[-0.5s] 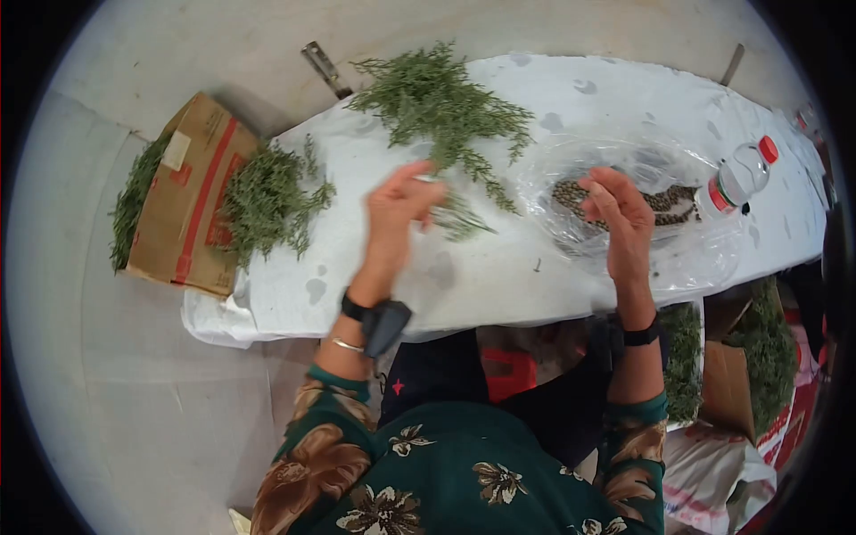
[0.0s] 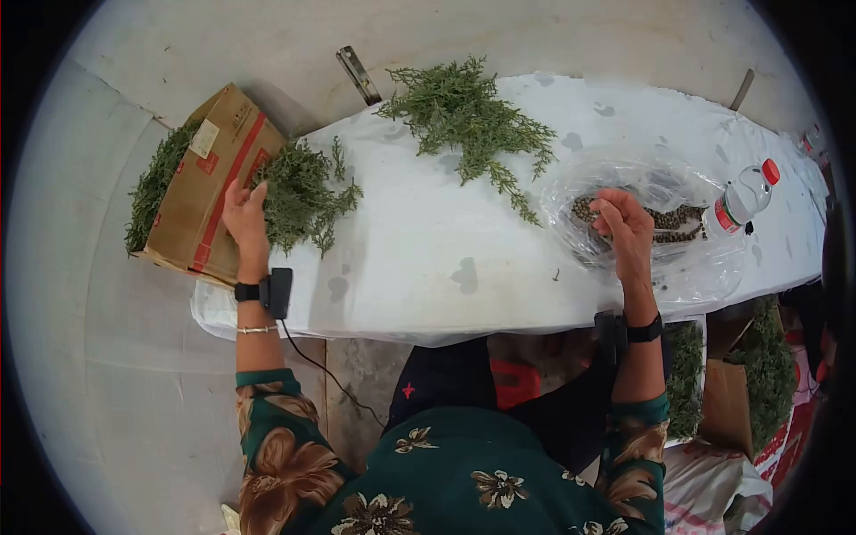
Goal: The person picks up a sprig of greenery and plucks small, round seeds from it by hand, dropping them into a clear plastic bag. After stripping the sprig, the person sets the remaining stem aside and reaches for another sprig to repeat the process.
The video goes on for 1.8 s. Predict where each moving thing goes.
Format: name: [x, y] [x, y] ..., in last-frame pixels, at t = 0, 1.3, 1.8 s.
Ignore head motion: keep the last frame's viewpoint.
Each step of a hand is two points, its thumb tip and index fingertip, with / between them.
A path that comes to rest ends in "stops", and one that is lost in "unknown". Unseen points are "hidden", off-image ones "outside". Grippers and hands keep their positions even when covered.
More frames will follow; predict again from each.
small green cypress sprig: [515, 195] [567, 239] [592, 253]
left hand: [264, 184]/[252, 176] [572, 236]/[568, 232] [577, 268]/[577, 240]
right hand: [605, 202]/[599, 195] [605, 243]/[596, 221] [637, 230]/[626, 223]

